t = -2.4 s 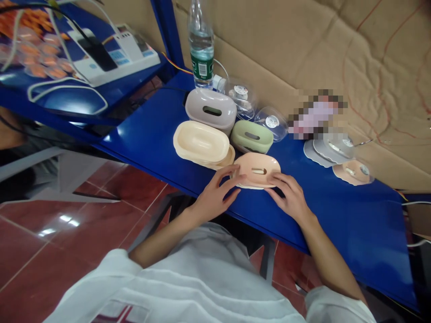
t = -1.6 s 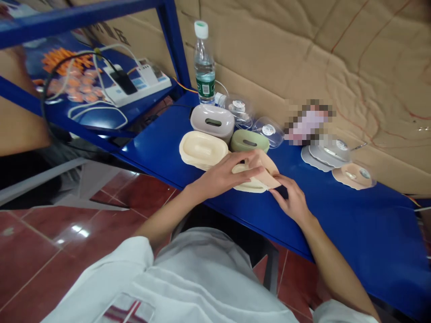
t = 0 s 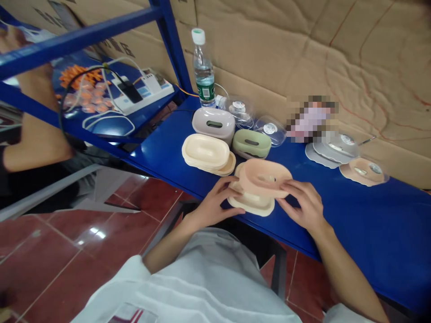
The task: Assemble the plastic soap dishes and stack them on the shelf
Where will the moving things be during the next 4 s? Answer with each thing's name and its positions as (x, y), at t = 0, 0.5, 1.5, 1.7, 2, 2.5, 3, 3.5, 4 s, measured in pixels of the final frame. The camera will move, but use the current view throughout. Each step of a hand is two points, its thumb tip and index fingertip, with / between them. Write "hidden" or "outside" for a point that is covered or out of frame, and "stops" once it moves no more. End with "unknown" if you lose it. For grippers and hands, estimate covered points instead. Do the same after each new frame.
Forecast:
peach soap dish shell: (265, 178) (257, 182) (261, 179) (261, 180) (257, 185) (270, 204) (270, 203) (246, 194) (252, 190)
cream soap dish insert: (251, 201) (261, 202) (248, 189) (246, 187) (242, 185) (269, 190) (268, 196) (246, 193) (253, 190)
clear lid with sticker: (269, 131) (269, 131) (269, 131) (269, 131) (269, 131) (269, 131) (269, 131) (270, 128) (279, 138)
left hand: (244, 213)/(242, 197) (247, 202)/(231, 181) (251, 198)/(242, 167) (253, 200)/(242, 167) (258, 206)/(244, 173) (260, 221)/(259, 191) (262, 224)/(266, 197) (223, 174)/(247, 178) (233, 175)/(248, 178)
right hand: (279, 197)/(281, 187) (268, 204)/(269, 194) (268, 195)/(268, 179) (270, 195)/(269, 179) (263, 204)/(265, 180) (277, 200)/(287, 175) (281, 203)/(281, 183) (268, 143)/(278, 130) (294, 158)/(295, 141)

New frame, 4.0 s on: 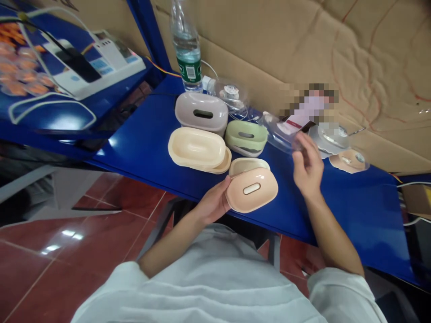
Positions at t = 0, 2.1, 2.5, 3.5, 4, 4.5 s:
peach soap dish shell: (252, 189) (362, 157) stops
cream soap dish insert: (249, 167) (249, 167) (249, 167) (254, 186) (256, 183) (255, 182)
clear lid with sticker: (281, 133) (366, 152) stops
green soap dish shell: (246, 136) (246, 136) (246, 136) (264, 155) (256, 181) (256, 182)
left hand: (230, 175)/(245, 176) (249, 201)/(256, 198) (238, 202)/(249, 198) (241, 198)/(249, 191) stops
right hand: (295, 155)/(295, 135) (365, 157)/(373, 155) (373, 159)/(404, 158) (272, 179)/(270, 166) (258, 202)/(253, 193) (276, 142)/(269, 129)

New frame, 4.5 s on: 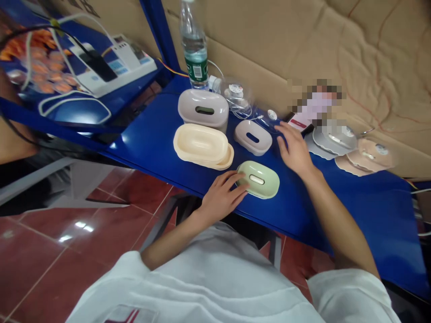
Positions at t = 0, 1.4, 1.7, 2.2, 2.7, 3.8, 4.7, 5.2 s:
green soap dish shell: (258, 179) (258, 180) (259, 180) (256, 181) (273, 172) (351, 130) stops
clear lid with sticker: (269, 118) (260, 175) (261, 177) (260, 177) (276, 168) (357, 125) (362, 124) (362, 124)
small gray soap dish shell: (253, 137) (253, 137) (253, 137) (253, 137) (253, 137) (253, 137) (274, 158) (276, 168)
cream soap dish insert: (201, 144) (201, 144) (201, 144) (201, 144) (201, 144) (201, 144) (207, 147) (257, 180)
left hand: (244, 193)/(250, 187) (243, 192)/(247, 172) (242, 191)/(247, 173) (244, 192)/(248, 174) (242, 190)/(248, 178) (242, 192)/(247, 187) (208, 166)/(211, 161) (249, 186)/(255, 173)
right hand: (279, 140)/(273, 127) (258, 196)/(251, 187) (256, 198)/(246, 190) (253, 199)/(252, 176) (273, 187)/(274, 165) (349, 141)/(369, 119) (280, 178)/(276, 168) (281, 186)/(275, 177)

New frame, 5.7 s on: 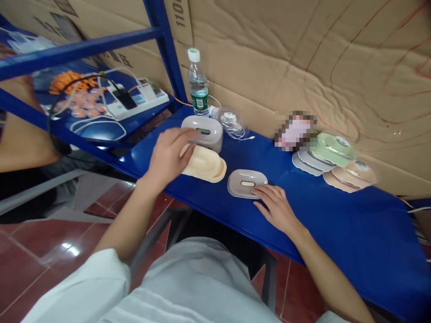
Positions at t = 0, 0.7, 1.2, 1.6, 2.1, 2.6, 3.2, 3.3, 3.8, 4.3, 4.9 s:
small gray soap dish shell: (247, 184) (253, 182) (254, 183) (257, 179) (256, 181) (256, 184) (255, 181) (254, 180) (253, 181) (256, 183) (257, 179)
clear lid with sticker: (230, 119) (232, 117) (261, 136) (259, 175) (258, 179) (257, 182) (257, 179) (256, 179) (256, 179) (258, 182) (259, 178)
left hand: (195, 149)/(201, 137) (233, 126)/(234, 111) (262, 140)/(272, 135) (260, 189)/(272, 184) (250, 195)/(261, 178) (246, 202)/(258, 183) (248, 198)/(253, 180) (248, 198)/(252, 179) (245, 194)/(247, 178) (246, 198)/(250, 183) (247, 194)/(250, 180)
right hand: (257, 202)/(251, 192) (261, 199)/(258, 187) (261, 197)/(270, 174) (263, 197)/(274, 174) (263, 195)/(265, 175) (260, 199)/(260, 179) (265, 194)/(267, 174) (266, 193)/(265, 174) (264, 194)/(266, 175) (267, 197)/(267, 181) (268, 193)/(271, 176)

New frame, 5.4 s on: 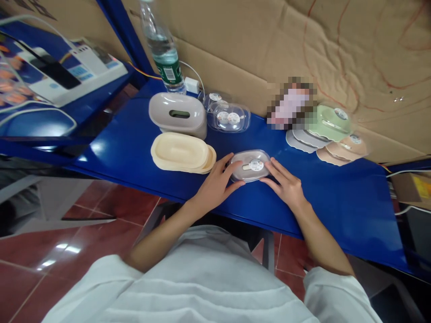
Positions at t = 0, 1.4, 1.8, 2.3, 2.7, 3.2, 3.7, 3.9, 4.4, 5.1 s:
small gray soap dish shell: (251, 167) (296, 163) (301, 160) (307, 162) stops
clear lid with sticker: (253, 165) (299, 161) (304, 158) (312, 160) stops
clear lid with sticker: (231, 118) (231, 118) (231, 118) (228, 116) (253, 159) (253, 163) (261, 161) stops
large gray soap dish shell: (177, 112) (177, 112) (177, 112) (177, 112) (177, 112) (181, 106) (116, 109) (128, 135) (236, 188) (237, 193)
cream soap dish insert: (180, 152) (180, 152) (180, 152) (180, 152) (180, 152) (180, 152) (179, 151) (193, 160) (239, 207) (237, 193)
left hand: (243, 182)/(243, 163) (241, 185)/(246, 170) (241, 185)/(244, 176) (239, 184)/(243, 179) (182, 158)/(186, 143) (173, 118)/(180, 112) (107, 143)/(111, 129) (122, 174)/(122, 160) (223, 202)/(231, 197) (226, 209)/(231, 200)
right hand: (263, 180)/(264, 164) (294, 172)/(308, 161) (293, 165)/(304, 148) (230, 132)/(230, 100) (249, 173)/(253, 147) (251, 174)/(254, 152) (191, 173)/(186, 164) (209, 184)/(205, 178) (262, 200)/(262, 181) (266, 176)/(269, 157)

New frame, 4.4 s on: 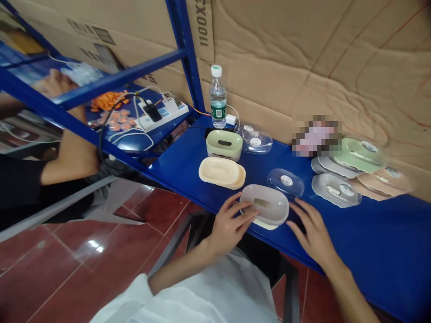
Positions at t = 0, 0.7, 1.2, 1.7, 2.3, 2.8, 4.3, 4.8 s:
clear lid with sticker: (286, 182) (287, 183) (288, 184) (288, 183) (274, 191) (288, 210) (380, 206) (380, 206)
large gray soap dish shell: (264, 205) (263, 210) (263, 210) (263, 206) (273, 194) (286, 212) (376, 208) (376, 208)
cream soap dish insert: (265, 223) (263, 210) (262, 209) (263, 206) hidden hidden hidden hidden
cream soap dish insert: (219, 170) (219, 170) (219, 170) (219, 170) (219, 170) (219, 170) (263, 180) (279, 188)
large green soap dish shell: (224, 144) (224, 144) (224, 144) (224, 144) (224, 144) (224, 144) (224, 144) (268, 159)
left hand: (251, 216)/(259, 212) (252, 224)/(257, 216) (253, 224)/(258, 217) (250, 219)/(256, 208) (259, 208)/(259, 183) (261, 213)/(260, 191) (228, 178)/(235, 167) (251, 174)/(251, 165)
right hand: (287, 222)/(287, 202) (291, 198)/(294, 180) (267, 235)/(261, 217) (289, 196)/(291, 177) (274, 214)/(276, 192) (292, 231)/(292, 208) (268, 196)/(262, 189) (289, 198)/(292, 176)

